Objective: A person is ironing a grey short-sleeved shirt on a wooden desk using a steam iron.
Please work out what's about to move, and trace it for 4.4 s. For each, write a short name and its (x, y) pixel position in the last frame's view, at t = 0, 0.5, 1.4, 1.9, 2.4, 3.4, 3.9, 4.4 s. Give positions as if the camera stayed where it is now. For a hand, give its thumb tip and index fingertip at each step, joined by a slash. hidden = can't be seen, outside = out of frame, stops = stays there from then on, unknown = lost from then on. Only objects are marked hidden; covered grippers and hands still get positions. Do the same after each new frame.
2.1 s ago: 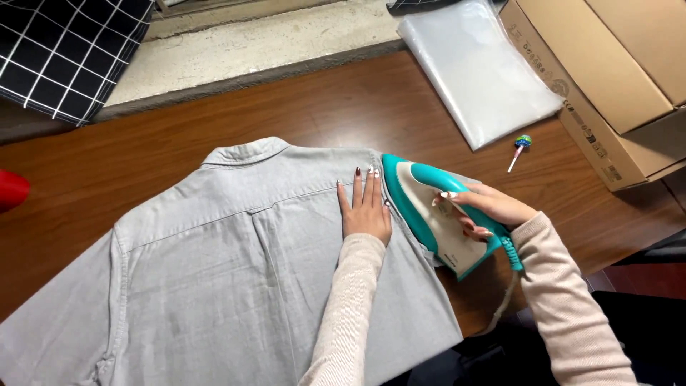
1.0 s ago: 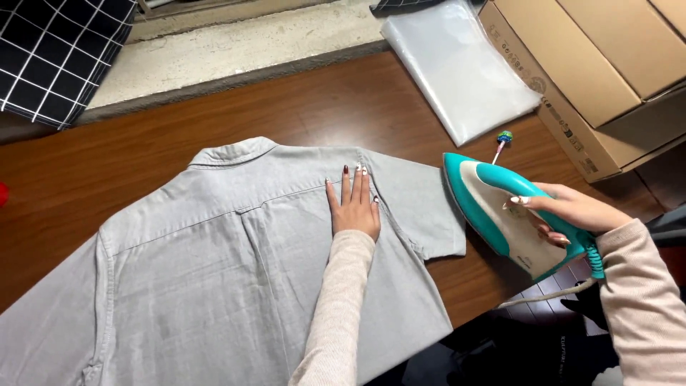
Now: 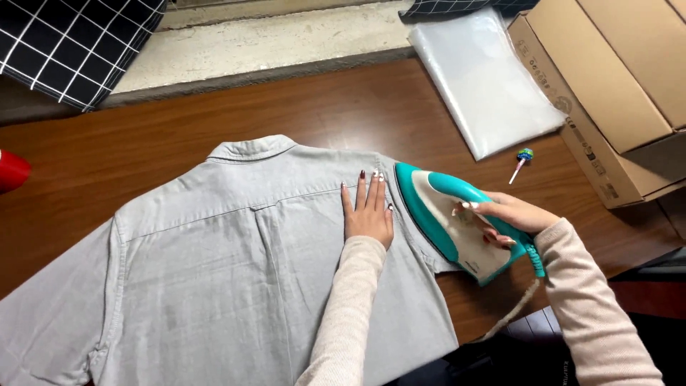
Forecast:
teal and white steam iron: (456, 220) (435, 192) (449, 216) (431, 193) (448, 227) (457, 233) (448, 216) (519, 262)
right hand: (470, 208)/(467, 217) (441, 170)/(444, 186) (463, 200)/(459, 209) (435, 170)/(431, 180) (458, 215)/(459, 228) (469, 222)/(470, 233) (456, 201)/(457, 211) (517, 242)/(517, 250)

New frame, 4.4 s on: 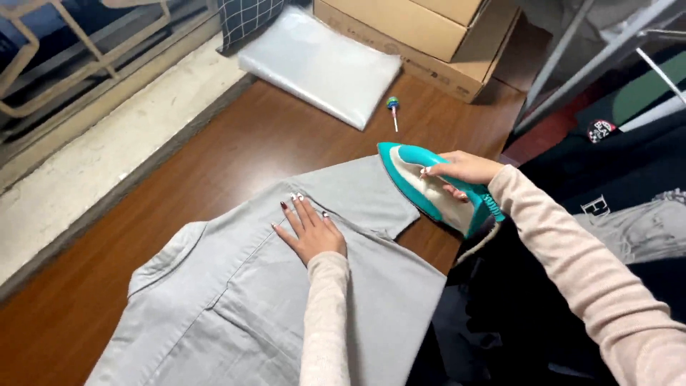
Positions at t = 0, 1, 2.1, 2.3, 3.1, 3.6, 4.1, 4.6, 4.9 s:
teal and white steam iron: (437, 187) (370, 191) (397, 201) (404, 201) (393, 203) (359, 188) (380, 197) (358, 189) (349, 185)
right hand: (426, 174)/(430, 179) (366, 176)/(372, 181) (398, 191)/(402, 196) (403, 187)/(409, 193) (393, 193)/(398, 200) (356, 173)/(360, 180) (380, 185)/(379, 192) (353, 172)/(357, 178) (341, 168)/(343, 175)

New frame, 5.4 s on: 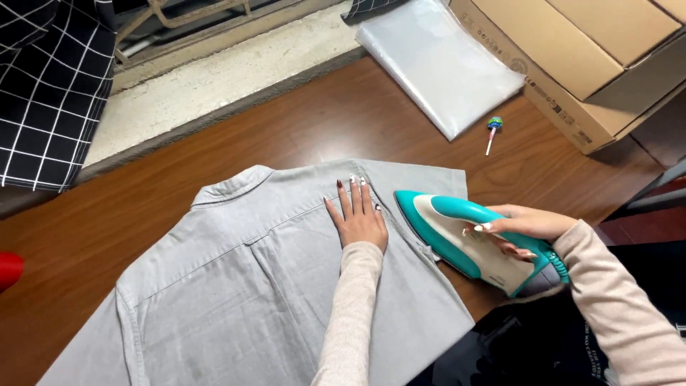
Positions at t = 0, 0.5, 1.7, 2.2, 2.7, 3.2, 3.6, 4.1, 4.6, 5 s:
teal and white steam iron: (476, 240) (415, 193) (422, 199) (464, 231) (408, 184) (464, 231) (415, 193) (489, 207) (480, 202) (418, 197)
right hand: (484, 230)/(463, 233) (415, 173)/(415, 180) (426, 183)/(424, 188) (470, 220)/(473, 227) (405, 160)/(408, 168) (470, 218)/(474, 227) (415, 174)/(414, 181) (498, 184)/(483, 194) (488, 188)/(474, 194) (417, 178)/(421, 187)

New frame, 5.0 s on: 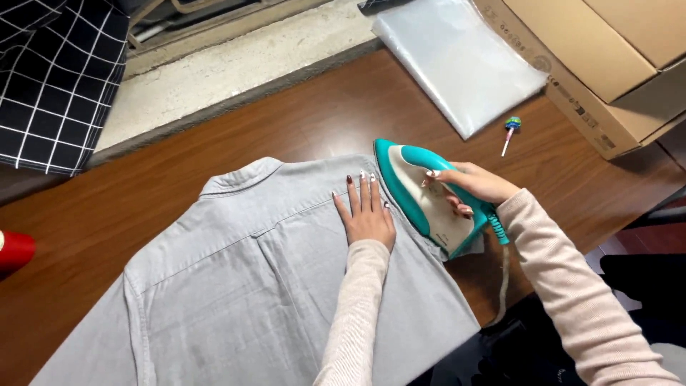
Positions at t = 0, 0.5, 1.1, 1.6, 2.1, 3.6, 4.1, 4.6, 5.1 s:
teal and white steam iron: (430, 196) (459, 200) (523, 206) (442, 203) (441, 204) (428, 172) (452, 200) (452, 195) (518, 201)
right hand: (430, 176)/(433, 186) (461, 183)/(465, 193) (530, 185)/(515, 195) (438, 192)/(441, 201) (442, 189)/(444, 200) (424, 145)/(423, 156) (453, 184)/(457, 197) (454, 175)/(451, 185) (528, 179)/(514, 193)

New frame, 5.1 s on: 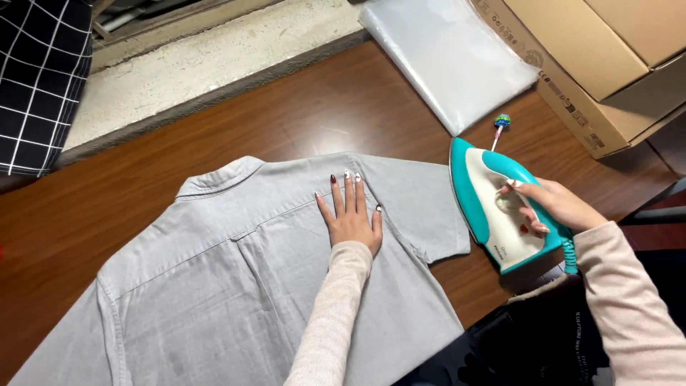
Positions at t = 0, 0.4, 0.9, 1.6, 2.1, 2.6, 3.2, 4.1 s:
teal and white steam iron: (503, 205) (456, 197) (412, 192) (393, 168) (460, 204) (464, 210) (405, 174) (485, 195)
right hand: (513, 183)/(499, 196) (466, 185)/(457, 192) (411, 174)/(414, 185) (391, 146)/(393, 156) (467, 185)/(469, 199) (472, 197)/(463, 206) (397, 148)/(398, 159) (485, 184)/(488, 193)

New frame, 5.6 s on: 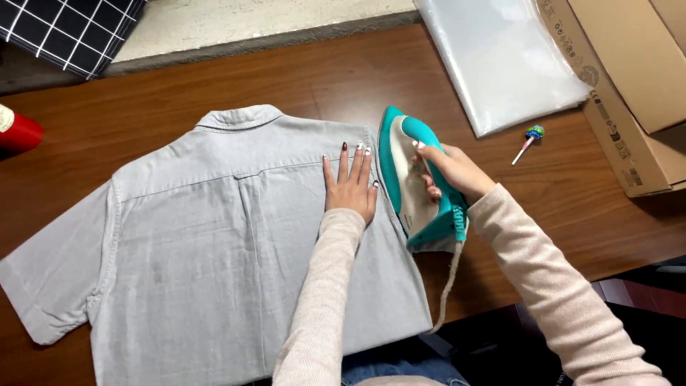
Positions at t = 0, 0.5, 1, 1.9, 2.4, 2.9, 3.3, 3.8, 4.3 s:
teal and white steam iron: (418, 180) (426, 191) (448, 196) (418, 178) (504, 200) (431, 188) (467, 194) (500, 199) (444, 194)
right hand: (416, 148)/(415, 161) (422, 168)/(424, 181) (450, 175)/(449, 190) (419, 153)/(419, 170) (515, 178)/(508, 191) (434, 170)/(434, 180) (469, 180)/(470, 190) (507, 187)/(500, 196) (447, 181)/(447, 189)

